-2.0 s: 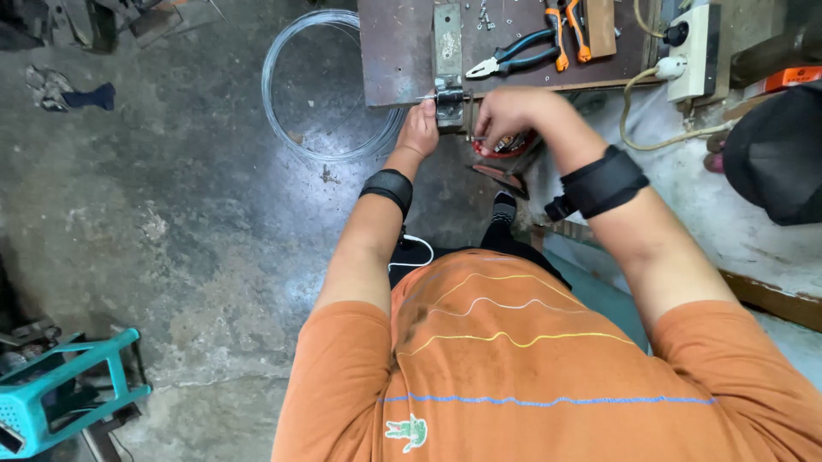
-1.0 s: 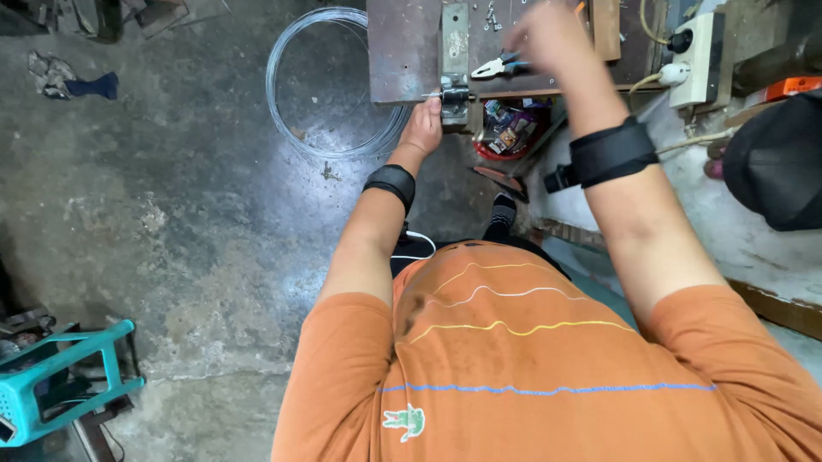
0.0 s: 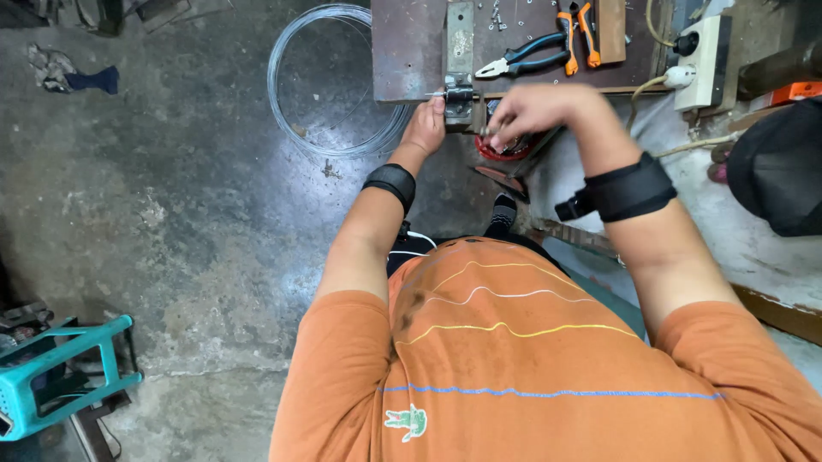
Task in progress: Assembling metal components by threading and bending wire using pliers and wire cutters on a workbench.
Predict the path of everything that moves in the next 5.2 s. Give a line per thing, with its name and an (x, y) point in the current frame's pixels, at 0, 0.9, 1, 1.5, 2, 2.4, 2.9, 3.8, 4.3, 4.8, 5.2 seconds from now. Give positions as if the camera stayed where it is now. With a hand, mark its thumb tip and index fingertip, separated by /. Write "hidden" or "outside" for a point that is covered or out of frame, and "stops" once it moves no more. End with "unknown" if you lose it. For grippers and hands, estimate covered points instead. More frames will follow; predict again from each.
metal crank handle of wire winder: (484, 115) (483, 113) (488, 101) (479, 119) (485, 68) (480, 113) (484, 106) (484, 115) (491, 113) (490, 76) (482, 79)
left hand: (440, 96)/(446, 90) (441, 99)/(444, 102) (441, 99)/(444, 105) (443, 98)/(449, 87) (445, 98)/(450, 84) (444, 98)/(448, 83) (443, 97)/(444, 94) (446, 98)/(446, 112) (447, 103)/(448, 113) (445, 105)/(447, 107) (463, 120)/(439, 90)
right hand: (497, 140)/(494, 140) (507, 144)/(496, 136) (510, 116)/(500, 110) (501, 147)/(493, 130) (499, 54)/(498, 43) (490, 124)/(488, 116) (488, 124)/(488, 114) (493, 139)/(490, 132) (510, 135)/(499, 130) (509, 62)/(502, 57) (489, 60)/(488, 53)

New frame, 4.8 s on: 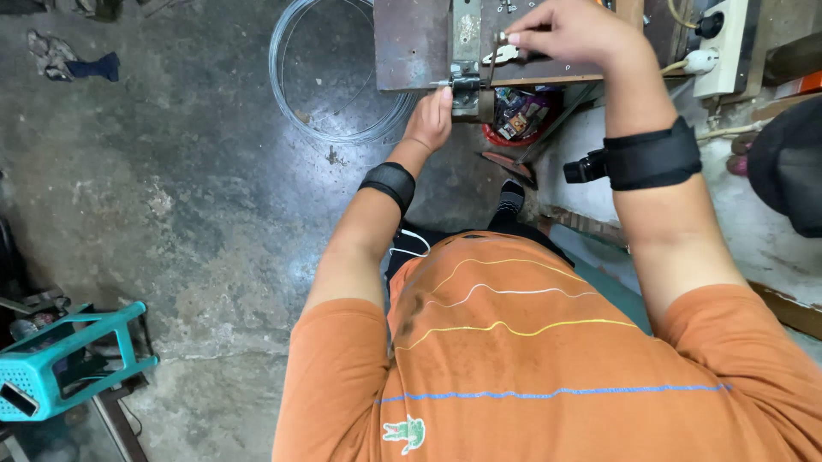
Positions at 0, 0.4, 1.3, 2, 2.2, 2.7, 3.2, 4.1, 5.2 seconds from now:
metal crank handle of wire winder: (493, 62) (485, 64) (484, 106) (490, 66) (483, 63) (493, 88) (479, 102) (489, 50) (489, 48)
left hand: (447, 93)/(450, 94) (466, 107)/(441, 76) (465, 104)/(440, 76) (466, 104)/(444, 81) (466, 100)/(445, 82) (463, 97)/(443, 79) (464, 97)/(441, 78) (444, 87)/(437, 94) (447, 91)/(442, 85)
right hand: (513, 46)/(505, 41) (492, 44)/(491, 37) (491, 128)/(490, 125) (510, 62)/(505, 62) (497, 60)/(492, 49) (512, 101)/(503, 91) (494, 127)/(486, 106) (501, 28)/(501, 15) (498, 29)/(500, 21)

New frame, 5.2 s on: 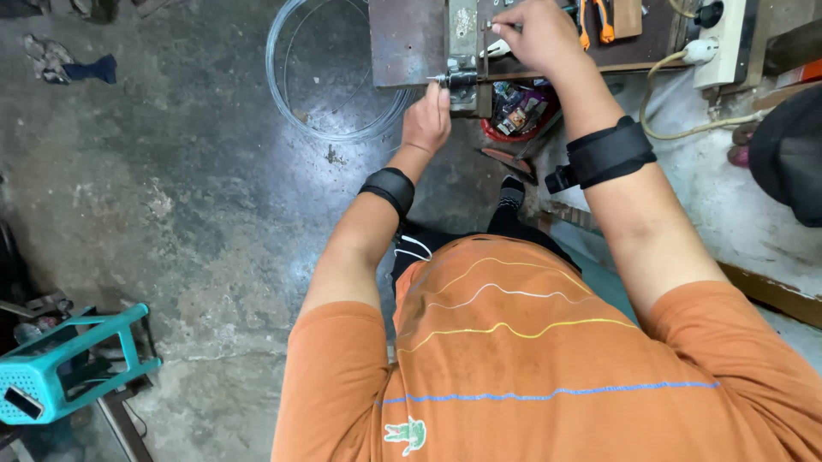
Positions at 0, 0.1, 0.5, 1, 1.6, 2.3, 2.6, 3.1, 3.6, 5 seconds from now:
metal crank handle of wire winder: (485, 50) (484, 54) (482, 64) (486, 84) (487, 114) (492, 71) (483, 67) (485, 114) (482, 62) (485, 113)
left hand: (444, 93)/(438, 87) (458, 111)/(440, 92) (482, 134)/(438, 95) (474, 132)/(434, 83) (470, 126)/(435, 87) stops
right hand: (494, 31)/(496, 22) (491, 33)/(492, 24) (490, 46)/(491, 38) (494, 89)/(489, 79) (506, 152)/(498, 138) (511, 62)/(505, 50) (493, 57)/(489, 46) (507, 145)/(495, 131) (495, 49)/(494, 35) (509, 143)/(497, 133)

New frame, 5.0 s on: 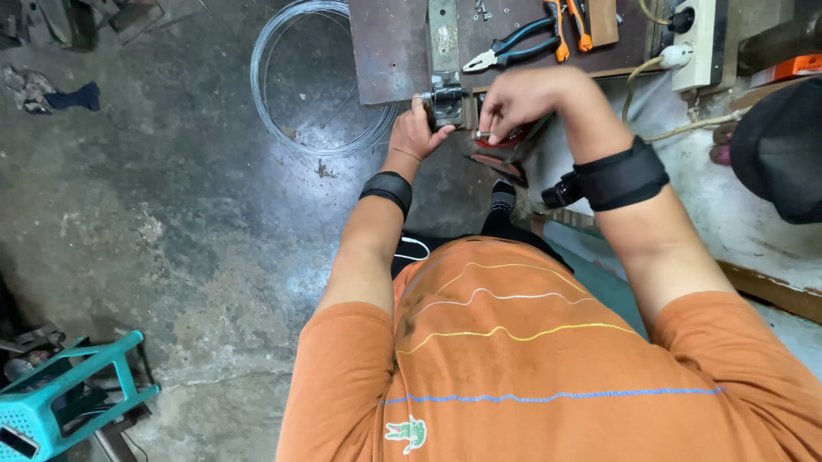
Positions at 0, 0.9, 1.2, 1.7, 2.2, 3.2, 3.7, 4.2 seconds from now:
metal crank handle of wire winder: (473, 114) (473, 96) (470, 113) (474, 120) (473, 106) (484, 101) (481, 80) (489, 83)
length of silver wire: (392, 122) (391, 122) (390, 122) (390, 124) (391, 124) (385, 132) (383, 138) (371, 144)
left hand: (457, 127)/(418, 92) (460, 132)/(420, 91) (460, 131)/(423, 94) (462, 132)/(425, 97) (463, 135)/(426, 97) (433, 114)/(424, 115) (438, 112)/(426, 115) (431, 105)/(419, 113)
right hand: (497, 142)/(485, 133) (488, 100)/(475, 95) (487, 140)/(479, 127) (502, 145)/(492, 134) (506, 111)/(494, 102) (506, 109)/(494, 99) (500, 63)/(492, 56) (506, 71)/(500, 79)

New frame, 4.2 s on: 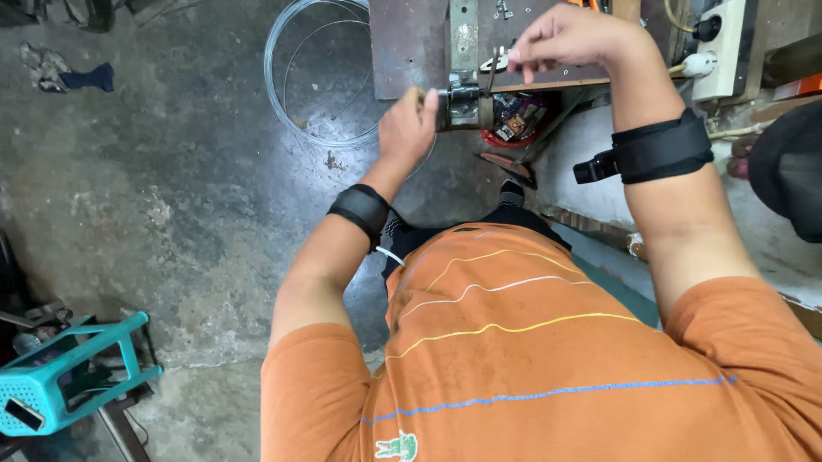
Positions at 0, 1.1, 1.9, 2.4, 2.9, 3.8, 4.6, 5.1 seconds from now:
metal crank handle of wire winder: (493, 72) (489, 98) stops
orange-handled wire cutters: (584, 4) (584, 4) outside outside (551, 15) (522, 70) (521, 78) (514, 66)
length of silver wire: (376, 132) (351, 99) (394, 98) (387, 100) (381, 93) (384, 94) (382, 106) (385, 103)
small wound wire spring: hidden (416, 71) (475, 28) (476, 30) (474, 24) (483, 29) (487, 38) (494, 27)
left hand: (438, 94)/(426, 102) (429, 79)/(409, 76) (465, 51)/(465, 36) (462, 50)/(459, 46) (459, 41)/(457, 35) (465, 45)/(464, 37) (474, 56)/(474, 47) (478, 54)/(478, 43)
right hand: (517, 61)/(510, 69) (550, 68)/(550, 62) (558, 22)/(588, 15) (554, 26)/(583, 11) (542, 38)/(540, 26) (517, 86)/(518, 86) (516, 95)/(504, 99) (498, 90)/(508, 93)

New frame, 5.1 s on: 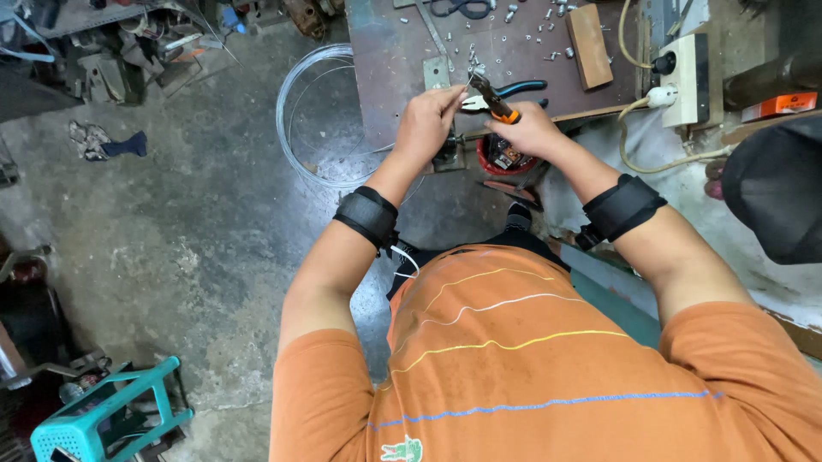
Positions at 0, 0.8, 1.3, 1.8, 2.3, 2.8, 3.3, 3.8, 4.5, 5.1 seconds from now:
orange-handled wire cutters: (498, 107) (538, 89) (527, 80) (511, 78) (534, 67) (528, 60) (543, 58) stops
blue-and-black combination pliers: (506, 96) (506, 96) (506, 96) (506, 96) (506, 96) (506, 96) (501, 103) (508, 109) (505, 119) (502, 127)
length of silver wire: (381, 149) (343, 90) (352, 54) (356, 50) (350, 49) (353, 48) (358, 45) (359, 47) (363, 35) (364, 31)
small wound wire spring: (478, 71) (504, 59) (481, 65) (469, 80) (450, 52) (458, 76) (458, 66) (455, 73) (457, 88) (459, 96)
left hand: (464, 97)/(463, 87) (428, 75)/(423, 72) (448, 68)/(445, 47) (468, 81)/(469, 68) (451, 59)/(455, 43) (465, 85)/(463, 67) (455, 74)/(460, 61) (458, 79)/(462, 61) (458, 92)/(460, 77) (458, 99)/(461, 87)
right hand: (488, 125)/(499, 126) (530, 103)/(544, 100) (522, 97)/(539, 81) (523, 90)/(523, 60) (513, 91)/(547, 56) (515, 79)/(534, 47) (502, 116)/(511, 94) (509, 93)/(496, 112) (508, 96)/(489, 121) (499, 134)/(485, 139)

